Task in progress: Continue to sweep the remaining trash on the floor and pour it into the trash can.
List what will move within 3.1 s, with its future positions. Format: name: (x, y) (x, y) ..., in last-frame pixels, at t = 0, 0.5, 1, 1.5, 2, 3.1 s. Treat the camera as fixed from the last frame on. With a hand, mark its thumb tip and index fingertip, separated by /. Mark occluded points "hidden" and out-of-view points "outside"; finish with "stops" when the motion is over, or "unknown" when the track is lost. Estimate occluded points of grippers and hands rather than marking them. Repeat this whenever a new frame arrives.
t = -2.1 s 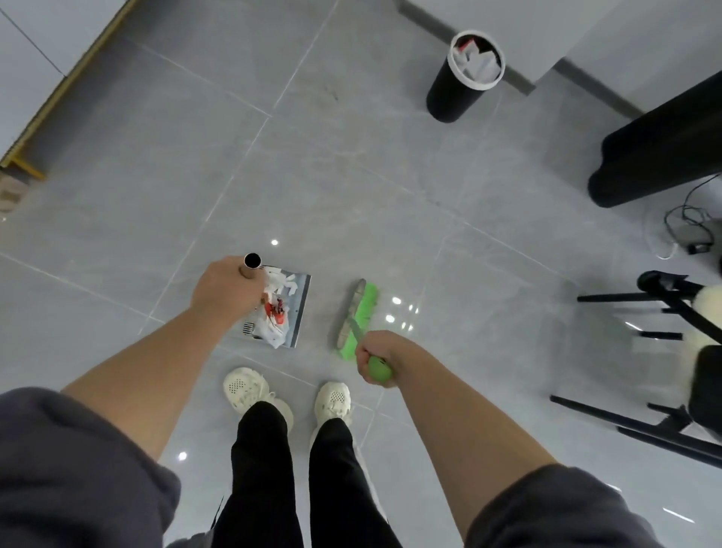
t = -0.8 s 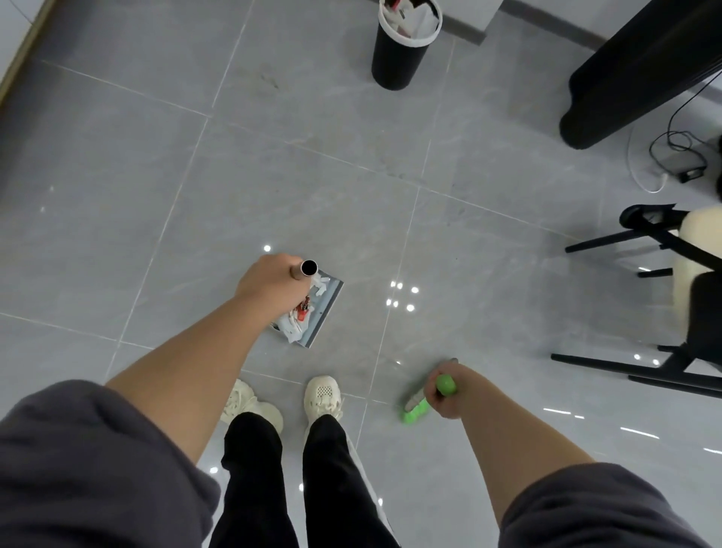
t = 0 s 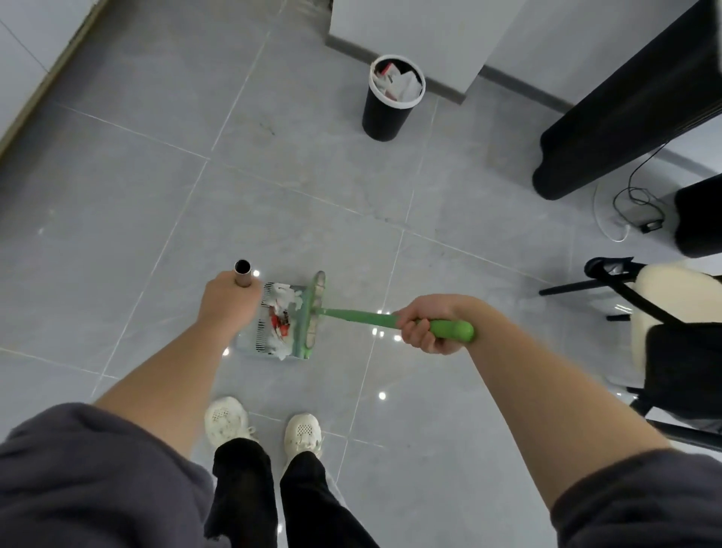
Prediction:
green broom: (355, 316) (374, 212) (275, 196) (310, 113) (315, 132) outside
gray-blue dustpan with metal handle: (271, 320) (230, 227) (207, 227) (214, 181) (243, 170) outside
pile of crumpled white paper and red wrappers: (280, 322) (234, 223) (214, 219) (216, 170) (244, 155) outside
left hand: (247, 282)/(248, 299) (190, 208)/(191, 221) (156, 199)/(168, 218) (165, 178)/(178, 193) (204, 158)/(219, 174) outside
right hand: (400, 328)/(387, 323) (377, 240)/(376, 234) (304, 201)/(294, 206) (327, 140)/(330, 148) (360, 128)/(338, 132) outside

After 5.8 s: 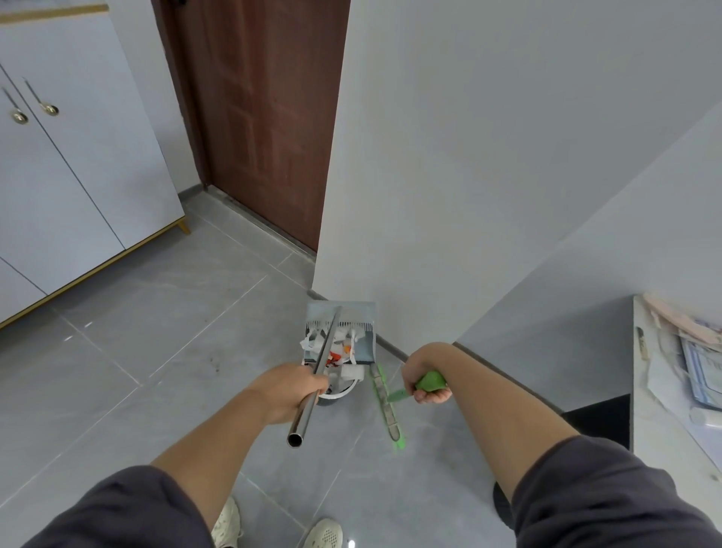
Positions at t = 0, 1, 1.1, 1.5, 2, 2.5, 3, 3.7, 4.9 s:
green broom: (399, 395) (404, 396) (407, 392) (394, 362) (318, 371) (300, 416) (323, 412) (343, 412) (330, 452)
gray-blue dustpan with metal handle: (338, 331) (334, 334) (338, 317) (309, 312) (216, 395) (214, 419) (217, 423) (216, 422) (213, 433)
pile of crumpled white paper and red wrappers: (335, 351) (328, 372) stops
left hand: (310, 395)/(303, 402) (299, 406)/(304, 399) (300, 399)/(307, 389) (286, 325)/(294, 330) (199, 338)/(202, 351) (198, 359)/(198, 369) (205, 360)/(206, 372) (208, 365)/(207, 375) (214, 370)/(215, 380)
right hand: (419, 391)/(419, 398) (420, 396)/(422, 403) (422, 392)/(425, 401) (415, 366)/(415, 372) (335, 394)/(332, 397) (313, 474)/(312, 448) (326, 478)/(334, 446) (343, 476)/(353, 444) (328, 488)/(327, 492)

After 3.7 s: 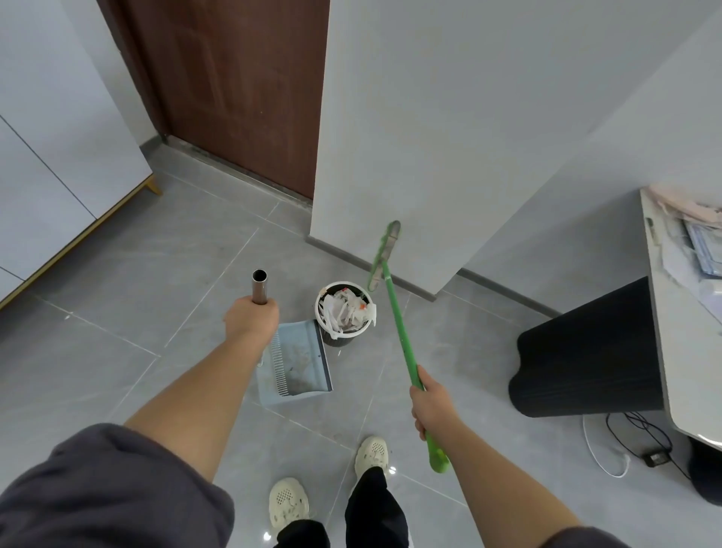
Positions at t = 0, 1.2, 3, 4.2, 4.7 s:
green broom: (403, 333) (399, 371) (371, 284) (285, 341) (269, 345)
gray-blue dustpan with metal handle: (290, 360) (288, 372) (277, 366) (206, 381) (208, 386)
left hand: (265, 308)/(269, 317) (271, 313)/(276, 322) (250, 285)/(252, 295) (179, 365)/(186, 377) (181, 366)/(188, 378)
right hand: (418, 388)/(417, 361) (407, 401)/(404, 406) (395, 309)/(396, 306) (322, 351)/(323, 360) (311, 348)/(298, 345)

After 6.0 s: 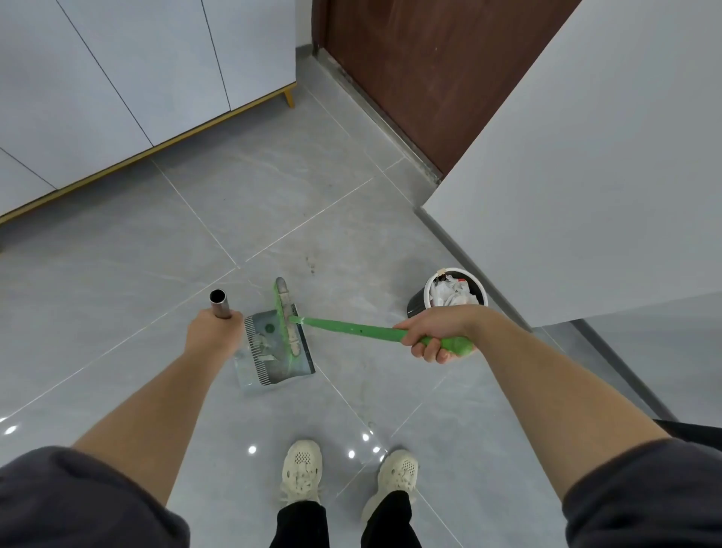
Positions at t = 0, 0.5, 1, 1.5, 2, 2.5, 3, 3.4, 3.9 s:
green broom: (355, 329) (347, 331) (407, 326) (391, 383) (458, 383) (629, 463) (717, 468) stops
gray-blue dustpan with metal handle: (269, 348) (266, 354) (292, 345) (316, 357) (339, 357) (456, 318) (680, 352) (649, 360) (669, 328)
green bottle cap: (270, 328) (280, 327) (291, 326) (336, 316) (394, 304) (472, 288) (687, 334) hidden hidden
small white paper scrap: (263, 350) (271, 351) (280, 351) (301, 356) (323, 360) (451, 321) (685, 343) (642, 414) hidden
left hand: (230, 318)/(234, 331) (225, 320)/(229, 334) (272, 307)/(272, 327) (305, 318)/(303, 337) (326, 310)/(329, 326) (438, 250)/(432, 279) (612, 406)/(634, 428) (609, 432)/(606, 427) (577, 431)/(583, 420)
right hand: (408, 345)/(384, 337) (416, 338)/(390, 334) (447, 359)/(438, 353) (409, 414)/(410, 409) (523, 412)/(494, 400) (675, 486)/(684, 497) outside outside outside

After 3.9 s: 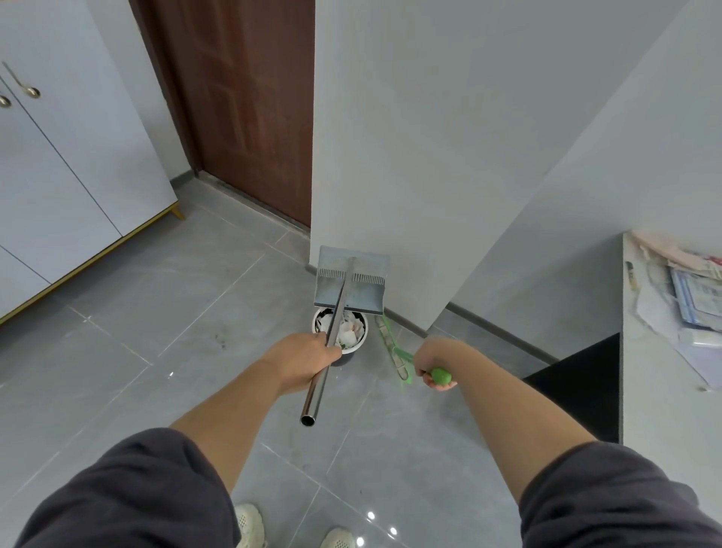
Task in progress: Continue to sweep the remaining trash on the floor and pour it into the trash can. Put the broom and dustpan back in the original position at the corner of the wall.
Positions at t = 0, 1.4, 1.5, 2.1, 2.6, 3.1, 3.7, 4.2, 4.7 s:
green broom: (405, 356) hidden hidden (419, 373) (542, 353) (574, 331) (555, 299) (556, 284) (554, 276)
gray-blue dustpan with metal handle: (349, 281) (177, 371) (163, 382) (296, 391) (461, 345) (524, 305) (528, 282) (525, 276) (515, 277)
left hand: (315, 362)/(325, 355) (177, 279)/(177, 285) (166, 295)/(162, 302) (316, 326)/(311, 340) (468, 295)/(470, 304) (537, 285)/(538, 293) (542, 264)/(543, 271) (539, 256)/(541, 261) (523, 252)/(526, 251)

